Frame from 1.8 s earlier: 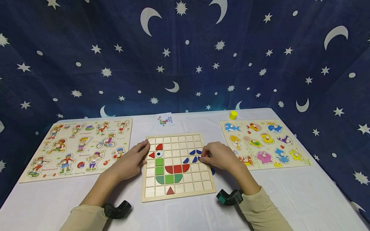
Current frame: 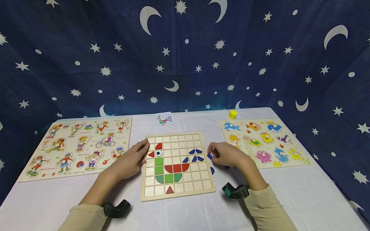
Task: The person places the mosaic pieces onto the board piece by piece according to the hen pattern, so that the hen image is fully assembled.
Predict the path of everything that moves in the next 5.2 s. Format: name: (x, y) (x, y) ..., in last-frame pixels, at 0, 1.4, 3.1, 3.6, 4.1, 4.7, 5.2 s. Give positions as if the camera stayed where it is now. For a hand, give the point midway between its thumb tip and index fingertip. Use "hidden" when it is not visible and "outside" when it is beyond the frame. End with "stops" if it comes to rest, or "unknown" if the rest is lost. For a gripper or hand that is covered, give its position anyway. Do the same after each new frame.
blue half-oval mosaic piece: (210, 157) (211, 156) (195, 168) stops
right hand: (212, 159) (212, 159) (196, 167) (196, 168) (195, 171) (221, 163) (223, 164)

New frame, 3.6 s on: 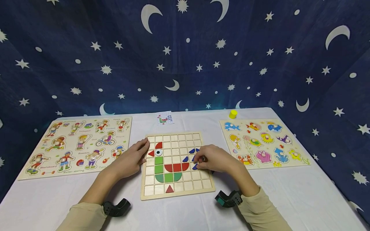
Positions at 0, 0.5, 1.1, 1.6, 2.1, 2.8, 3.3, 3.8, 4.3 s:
blue half-oval mosaic piece: (227, 167) (227, 167) (227, 167) hidden hidden (204, 164) stops
right hand: (196, 168) (195, 171) (221, 163) (223, 164) (217, 159) (205, 165) (204, 166) (205, 167) (206, 169)

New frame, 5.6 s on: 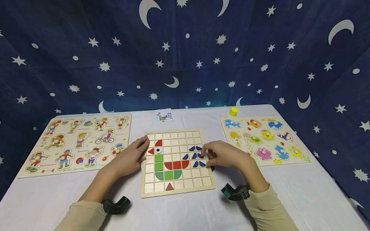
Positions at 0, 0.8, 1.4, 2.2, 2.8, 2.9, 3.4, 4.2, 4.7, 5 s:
blue half-oval mosaic piece: (212, 168) (212, 164) (215, 164) (213, 160) (205, 170) (205, 170) stops
right hand: (205, 164) (214, 165) (216, 165) (216, 163) (209, 172) stops

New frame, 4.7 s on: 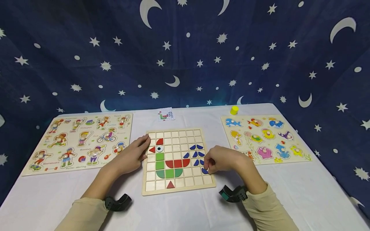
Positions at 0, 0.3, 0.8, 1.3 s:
right hand: (210, 173) (210, 173) (210, 174) (192, 154)

